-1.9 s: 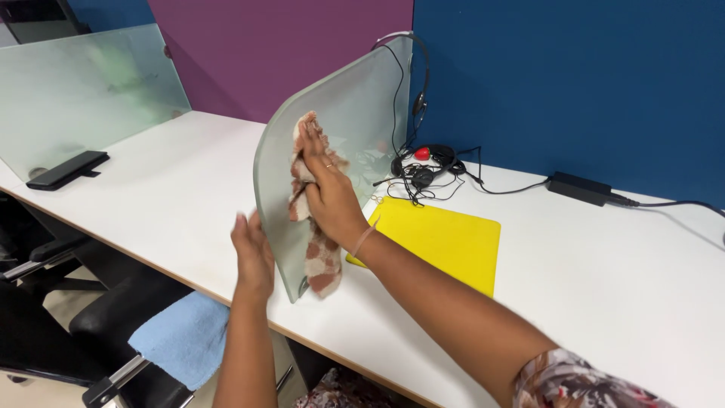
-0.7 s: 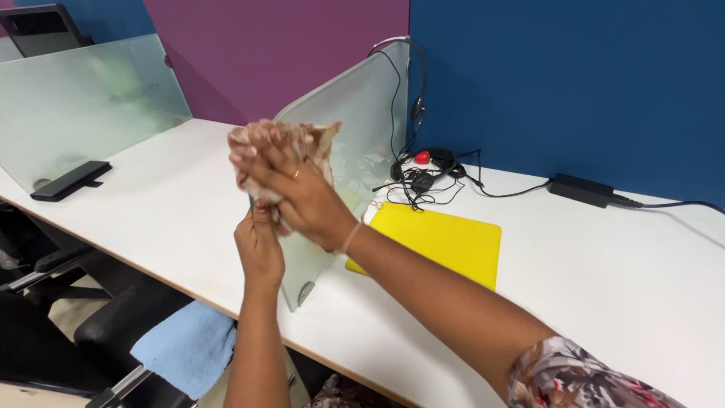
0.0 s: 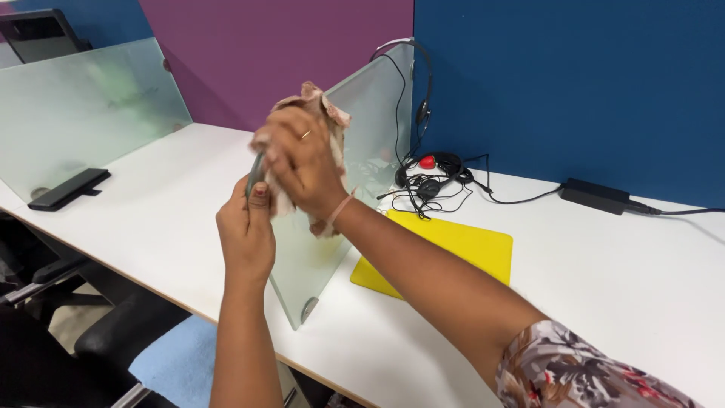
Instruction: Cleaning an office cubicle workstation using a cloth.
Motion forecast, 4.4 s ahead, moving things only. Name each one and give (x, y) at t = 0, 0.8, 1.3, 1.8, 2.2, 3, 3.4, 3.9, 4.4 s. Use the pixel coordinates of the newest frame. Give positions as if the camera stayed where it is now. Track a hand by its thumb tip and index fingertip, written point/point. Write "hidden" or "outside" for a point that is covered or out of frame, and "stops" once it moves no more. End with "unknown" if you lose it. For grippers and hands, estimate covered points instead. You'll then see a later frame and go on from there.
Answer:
brown and cream patterned cloth: (308, 145) (343, 200) (338, 240) (327, 280) (345, 253) (352, 255) (375, 238) (383, 173) (360, 140)
left hand: (262, 182)/(272, 177) (257, 179)/(274, 177) (261, 176)/(278, 174) (261, 175)/(279, 173) (263, 175)/(280, 173) (303, 203)/(274, 166) (385, 249)/(380, 212) (381, 158)/(392, 108) (348, 160)/(345, 101)
right hand: (279, 147)/(269, 131) (339, 163)/(352, 129) (326, 224)/(354, 195) (330, 243)/(355, 221) (342, 222)/(363, 194) (347, 197)/(366, 173) (417, 222)/(410, 206) (419, 247)/(414, 232) (415, 246)/(411, 231)

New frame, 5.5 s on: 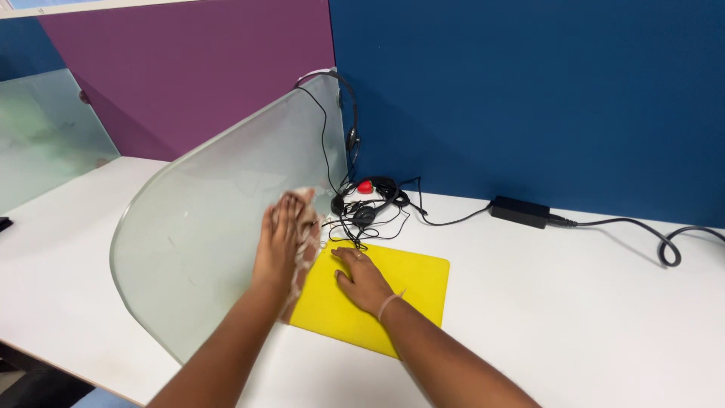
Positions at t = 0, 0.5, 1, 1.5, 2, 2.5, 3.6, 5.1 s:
brown and cream patterned cloth: (304, 238) (324, 233) (336, 203) (283, 151) (311, 159) (329, 132) (349, 208) (403, 255)
left hand: (298, 264)/(303, 213) (330, 253)/(327, 217) (337, 225)/(340, 189) (280, 159)/(271, 111) (294, 167)/(306, 126) (321, 132)/(329, 100) (338, 205)/(344, 194) (383, 225)/(379, 214)
right hand: (338, 273)/(334, 251) (339, 277)/(336, 254) (340, 274)/(335, 252) (342, 276)/(338, 256) (332, 277)/(329, 257) (345, 267)/(345, 248) (347, 269)/(344, 250) (417, 241)/(414, 218)

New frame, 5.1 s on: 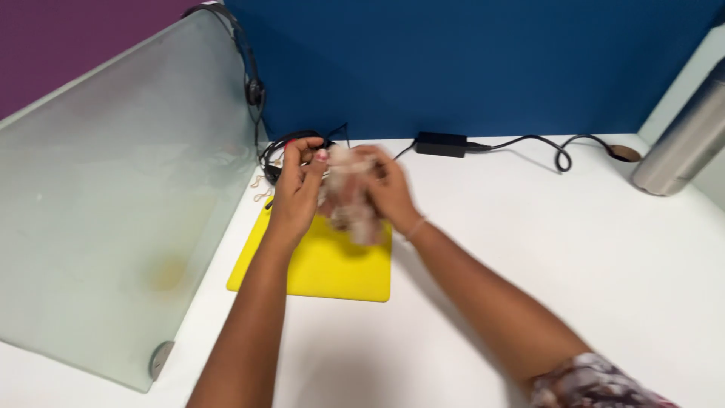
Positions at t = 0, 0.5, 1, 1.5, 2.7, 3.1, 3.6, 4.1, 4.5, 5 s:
brown and cream patterned cloth: (351, 193) (444, 233) (450, 226) (448, 221) (432, 149) outside outside outside outside outside
left hand: (330, 162)/(322, 152) (309, 212)/(294, 197) (302, 226)/(259, 219) (354, 209)/(342, 191) (332, 143)/(325, 129) (229, 85)/(199, 54) (151, 56)/(157, 54) (168, 71)/(165, 63) (181, 88)/(169, 68) (181, 94)/(167, 73)
right hand: (363, 176)/(356, 152) (440, 221)/(434, 201) (439, 229)/(433, 203) (438, 215)/(432, 197) (430, 139)/(439, 122) outside outside outside outside outside

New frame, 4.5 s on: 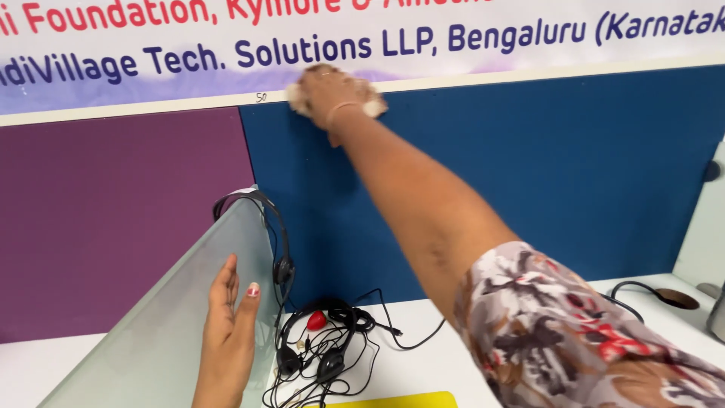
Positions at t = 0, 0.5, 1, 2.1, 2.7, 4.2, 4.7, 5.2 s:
brown and cream patterned cloth: (334, 95) (323, 95) (311, 103) (334, 99) (310, 109) (521, 86) (547, 82) (563, 82)
left hand: (254, 285)/(233, 256) (251, 289)/(231, 261) (247, 295)/(220, 265) (215, 236)/(211, 236) (216, 238)/(215, 237) (240, 229)/(219, 215) (231, 240)/(210, 208) (248, 230)/(231, 206)
right hand: (316, 107)/(309, 80) (302, 114)/(290, 81) (283, 117)/(263, 86) (312, 107)/(301, 76) (273, 118)/(266, 89) (499, 97)/(493, 63) (524, 96)/(521, 62) (541, 96)/(533, 62)

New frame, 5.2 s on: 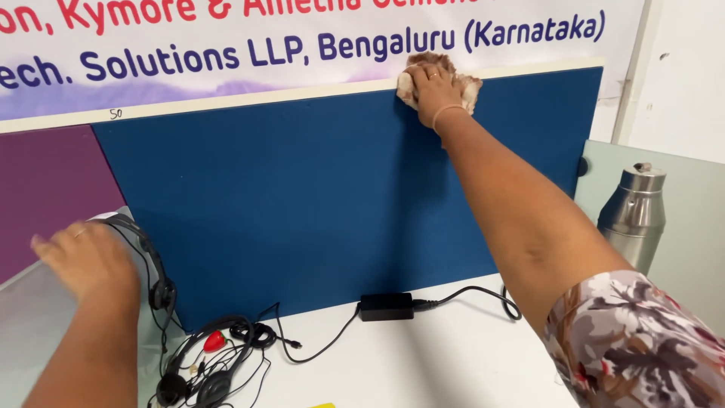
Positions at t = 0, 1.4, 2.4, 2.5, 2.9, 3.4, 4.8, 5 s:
brown and cream patterned cloth: (438, 87) (526, 89) (456, 91) (446, 94) (514, 85) (369, 102) (279, 150) (264, 148)
left hand: (114, 249)/(91, 225) (335, 144)/(331, 92) (336, 148)/(326, 89) (337, 148)/(327, 89) (339, 145)/(327, 88) (300, 150)/(275, 90) (79, 257)/(120, 208) (74, 253)/(113, 213)
right hand: (421, 101)/(410, 68) (509, 101)/(500, 73) (444, 107)/(432, 71) (431, 105)/(417, 76) (490, 98)/(479, 68) (362, 116)/(334, 85) (288, 159)/(245, 136) (264, 166)/(219, 147)

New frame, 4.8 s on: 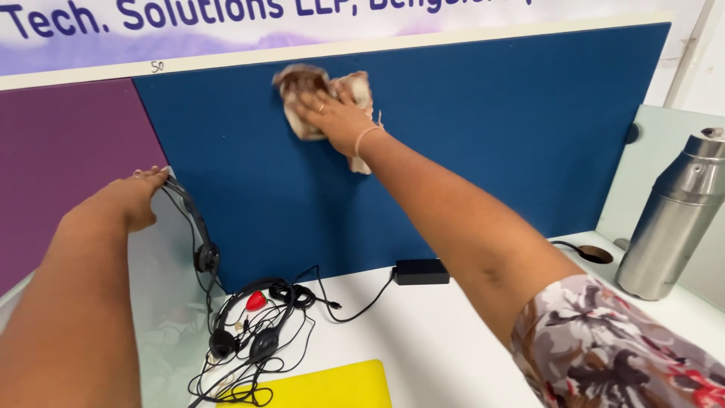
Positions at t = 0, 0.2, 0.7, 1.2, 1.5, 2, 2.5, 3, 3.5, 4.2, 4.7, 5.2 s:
brown and cream patterned cloth: (328, 109) (316, 106) (284, 99) (264, 109) (252, 115) (221, 115) (214, 133) (236, 140) (266, 149) (242, 205) (243, 221) (291, 160)
left hand: (134, 218)/(167, 170) (131, 214)/(162, 174) (125, 215)/(162, 172) (137, 210)/(170, 172) (138, 207)/(174, 167) (146, 205)/(177, 169) (142, 210)/(179, 169) (138, 206)/(170, 169) (135, 208)/(169, 170) (143, 202)/(172, 164) (137, 208)/(173, 161) (132, 215)/(170, 167)
right hand: (337, 118)/(294, 93) (314, 125)/(271, 105) (275, 121)/(237, 78) (268, 128)/(222, 85) (240, 134)/(208, 95) (210, 127)/(173, 91) (231, 162)/(170, 144) (254, 149)/(219, 122) (274, 162)/(237, 168) (252, 209)/(228, 203) (248, 234)/(226, 233) (299, 205)/(277, 186)

